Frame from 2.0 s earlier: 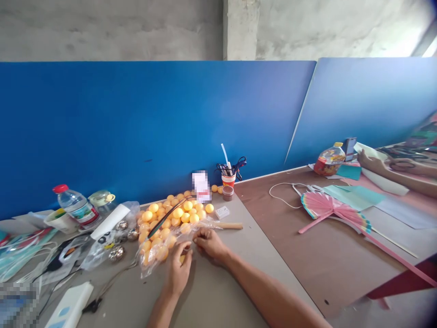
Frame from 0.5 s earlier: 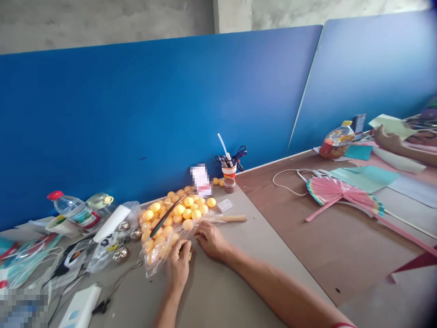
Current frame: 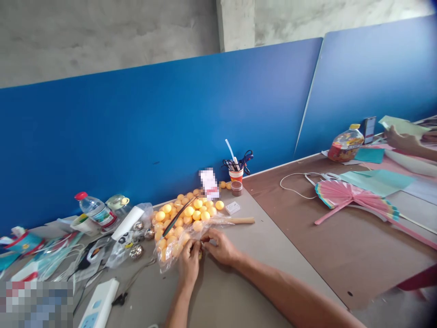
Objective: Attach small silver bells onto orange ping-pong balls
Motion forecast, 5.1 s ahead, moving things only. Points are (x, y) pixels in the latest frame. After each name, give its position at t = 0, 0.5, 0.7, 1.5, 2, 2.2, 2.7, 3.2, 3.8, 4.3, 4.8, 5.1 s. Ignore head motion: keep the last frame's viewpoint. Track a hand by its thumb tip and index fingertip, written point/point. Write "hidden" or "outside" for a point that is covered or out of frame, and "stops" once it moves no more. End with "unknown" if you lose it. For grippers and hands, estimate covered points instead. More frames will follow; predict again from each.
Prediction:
orange ping-pong ball with silver bells: (199, 254) (200, 254) (194, 247) (197, 240) (198, 239) (198, 238) (199, 238) (199, 239) (201, 239) (195, 237) stops
left hand: (201, 239)/(201, 248) (199, 238)/(201, 249) (193, 239)/(195, 239) (193, 237)/(195, 232) (199, 241)/(196, 230) (199, 241)/(195, 229) (200, 241)/(195, 229) (201, 242)/(197, 232) (204, 242)/(199, 233) (197, 239)/(193, 231) (191, 238)/(187, 231) (193, 239)/(189, 230)
right hand: (206, 243)/(201, 244) (207, 243)/(206, 244) (207, 240)/(207, 240) (204, 239)/(207, 239) (203, 240)/(207, 241) (203, 240)/(207, 241) (203, 242)/(206, 242) (204, 242)/(206, 241) (205, 242)/(208, 241) (210, 233)/(211, 233) (205, 245)/(203, 245) (208, 241)/(206, 244)

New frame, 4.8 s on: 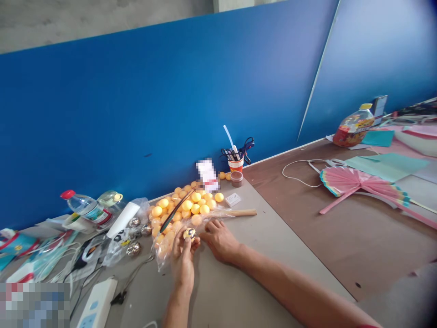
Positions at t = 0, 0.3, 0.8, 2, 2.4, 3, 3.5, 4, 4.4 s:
orange ping-pong ball with silver bells: (189, 235) (191, 235) (195, 236) (199, 236) (201, 237) (196, 238) (195, 237) (195, 239) (197, 240)
wooden-handled hammer: (235, 213) (235, 213) (235, 213) (235, 213) (235, 213) (235, 213) (238, 213) (237, 227) (234, 231)
left hand: (189, 235)/(185, 228) (191, 236)/(187, 226) (194, 236)/(191, 226) (200, 238)/(197, 228) (203, 240)/(198, 230) (195, 237)/(195, 230) (198, 237)/(194, 229) (197, 239)/(192, 229) (202, 240)/(199, 233)
right hand: (205, 240)/(203, 240) (208, 236)/(206, 240) (205, 228)/(209, 231) (203, 237)/(208, 237) (203, 237)/(209, 238) (222, 209)/(224, 212) (223, 215)/(223, 213) (219, 216)/(222, 223) (215, 230)/(217, 226)

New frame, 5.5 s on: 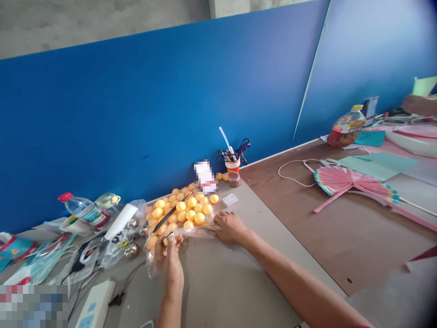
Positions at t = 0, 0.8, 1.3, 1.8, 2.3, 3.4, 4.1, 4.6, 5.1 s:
orange ping-pong ball with silver bells: (169, 240) (166, 240) (174, 237) (171, 239) (174, 238) (181, 235) (175, 237) (176, 237) (172, 240)
wooden-handled hammer: (218, 229) (216, 213) (216, 232) (213, 243) (211, 249) (206, 232) (199, 240) stops
left hand: (173, 236)/(169, 232) (171, 236)/(165, 234) (178, 233)/(173, 231) (175, 234)/(172, 232) (178, 234)/(173, 230) (185, 236)/(181, 229) (170, 234)/(178, 237) stops
right hand: (217, 231)/(216, 226) (217, 214)/(214, 214) (212, 228)/(212, 226) (217, 243)/(211, 239) (206, 253)/(200, 246) (206, 233)/(202, 226) (208, 240)/(199, 232) (207, 240)/(198, 232) unknown

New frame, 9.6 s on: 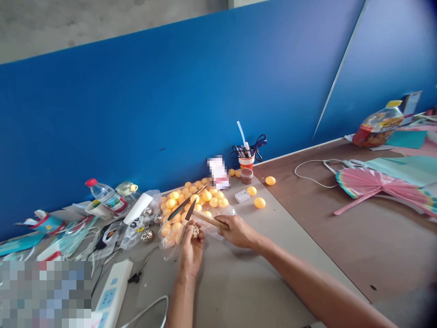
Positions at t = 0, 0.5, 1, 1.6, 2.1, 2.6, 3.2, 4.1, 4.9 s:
left hand: (192, 225)/(194, 222) (195, 227)/(194, 221) (198, 227)/(195, 219) (186, 223)/(193, 218) (186, 223)/(193, 219) (183, 224)/(193, 220) (182, 224)/(195, 222) (177, 225)/(194, 227) (175, 225)/(195, 228)

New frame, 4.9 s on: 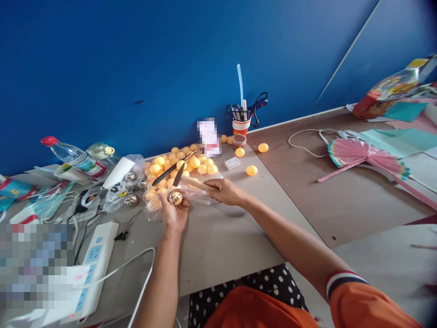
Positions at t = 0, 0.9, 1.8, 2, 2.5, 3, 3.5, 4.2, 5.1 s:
left hand: (158, 190)/(180, 193) (158, 190)/(179, 192) (162, 189)/(176, 191) (159, 190)/(175, 192) (158, 189)/(174, 189) (161, 189)/(174, 190) (166, 191)/(174, 188) (161, 191)/(173, 188) (166, 190)/(173, 185)

